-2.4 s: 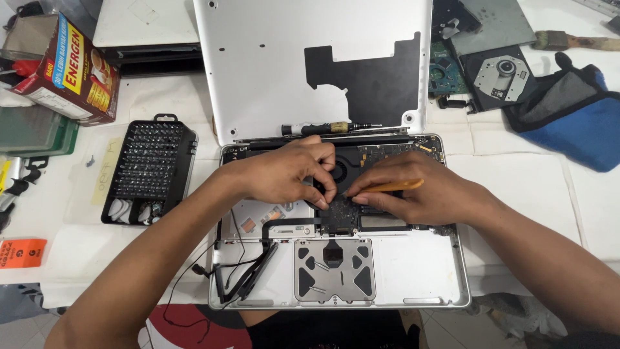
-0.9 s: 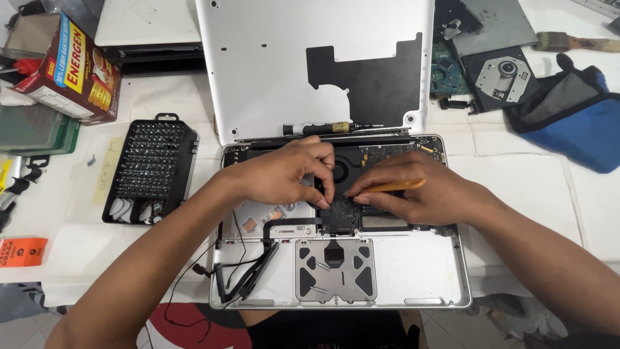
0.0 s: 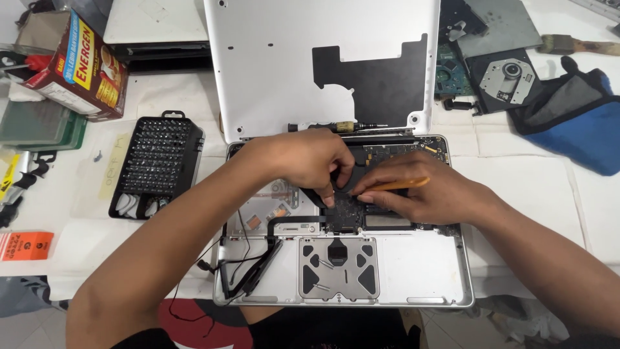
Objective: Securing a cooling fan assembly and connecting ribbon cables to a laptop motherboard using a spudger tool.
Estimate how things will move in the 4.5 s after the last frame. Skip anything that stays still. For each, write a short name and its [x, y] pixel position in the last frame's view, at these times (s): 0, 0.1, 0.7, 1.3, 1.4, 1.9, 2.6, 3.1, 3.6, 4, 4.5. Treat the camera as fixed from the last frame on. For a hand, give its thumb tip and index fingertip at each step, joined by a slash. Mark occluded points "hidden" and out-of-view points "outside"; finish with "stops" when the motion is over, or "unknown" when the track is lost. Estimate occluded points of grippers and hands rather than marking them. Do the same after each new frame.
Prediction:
left hand: [330, 205]/[336, 190] [330, 206]/[334, 194] [326, 217]/[332, 213] [334, 217]/[337, 215] [333, 218]/[337, 215] [337, 219]/[329, 200] [336, 219]/[329, 188] [331, 222]/[334, 223] [334, 225]/[332, 225] [332, 228]/[330, 224] [332, 253]/[333, 224]

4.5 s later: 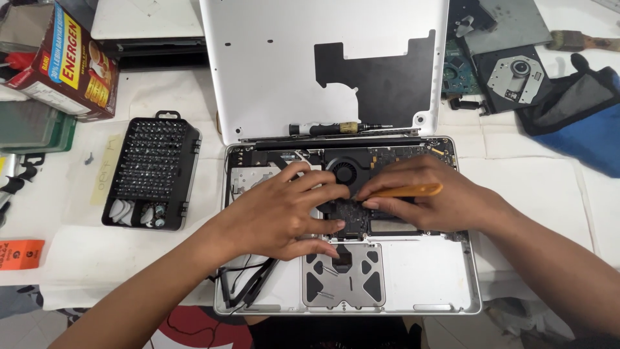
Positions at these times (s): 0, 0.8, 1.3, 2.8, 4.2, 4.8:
small orange-handled brush: [400, 192] [402, 192] [407, 185] [406, 178] stops
left hand: [337, 262]/[336, 230] [349, 233]/[328, 227] [358, 223]/[348, 225] [357, 223]/[355, 222] stops
right hand: [366, 200]/[357, 202] [371, 197]/[358, 197] [369, 187]/[359, 187] [368, 183]/[358, 182] stops

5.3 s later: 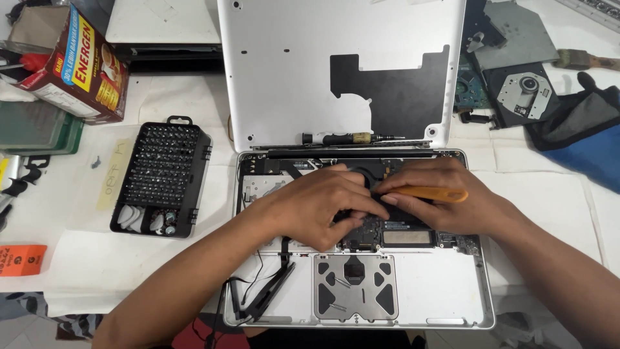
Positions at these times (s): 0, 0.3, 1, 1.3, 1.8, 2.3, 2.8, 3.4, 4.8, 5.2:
left hand: [358, 220]/[380, 221] [353, 226]/[370, 226] [350, 225]/[352, 223] [348, 225]/[350, 222] [350, 227]/[349, 222] [350, 232]/[350, 228] [353, 232]/[351, 227] [354, 231]/[354, 223] [348, 223]/[339, 210] [347, 227]/[348, 225]

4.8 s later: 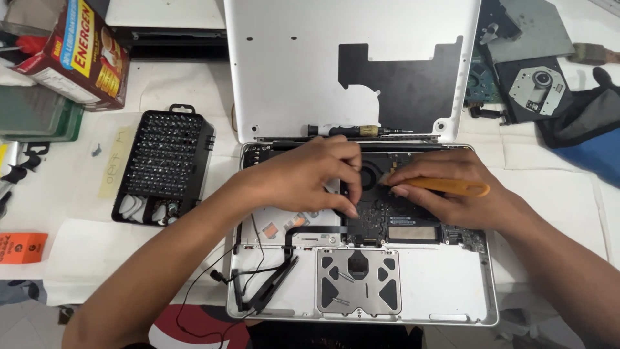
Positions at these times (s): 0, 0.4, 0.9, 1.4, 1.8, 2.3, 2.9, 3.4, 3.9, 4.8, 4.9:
left hand: [354, 217]/[344, 204] [352, 222]/[353, 219] [353, 221]/[353, 219] [354, 221]/[352, 220] [353, 221]/[352, 218] [356, 222]/[354, 219] [356, 222]/[355, 218] [354, 221]/[357, 221] [354, 217]/[355, 219] stops

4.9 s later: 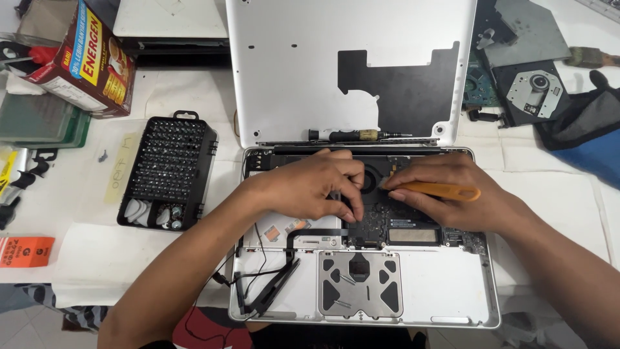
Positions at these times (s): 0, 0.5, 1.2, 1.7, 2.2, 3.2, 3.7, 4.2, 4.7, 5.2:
left hand: [354, 220]/[353, 220] [354, 246]/[349, 225] [357, 252]/[345, 221] [368, 254]/[342, 227] [360, 228]/[353, 227] [358, 239]/[347, 229] [365, 252]/[350, 230] [357, 241]/[355, 238] [359, 241]/[351, 238] [363, 256]/[350, 240]

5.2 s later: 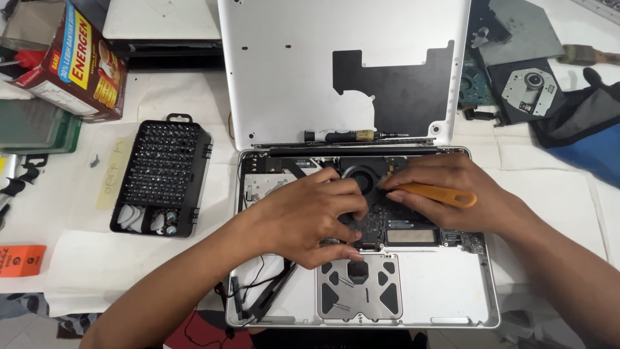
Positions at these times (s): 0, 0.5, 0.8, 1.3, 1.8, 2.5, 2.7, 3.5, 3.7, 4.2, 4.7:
small orange-handled brush: [428, 192] [430, 191] [431, 183] [428, 183] [427, 183] [425, 166] [428, 161] [434, 155] [437, 154] stops
left hand: [361, 259]/[348, 242] [355, 233]/[354, 232] [353, 232]/[356, 220] [354, 231]/[354, 219] [353, 228]/[354, 218] [360, 225]/[372, 184] [360, 225]/[373, 184] [361, 225]/[372, 184] [361, 225]/[372, 184] [361, 225]/[371, 192] [359, 225]/[358, 199]
right hand: [389, 192]/[382, 190] [394, 196]/[384, 188] [397, 195]/[387, 189] [395, 198]/[391, 191] [394, 191]/[383, 184] [406, 175]/[399, 156] [410, 171]/[400, 160] [419, 158]/[405, 163] [421, 156]/[406, 165] [422, 154]/[408, 167] [421, 154]/[406, 161]

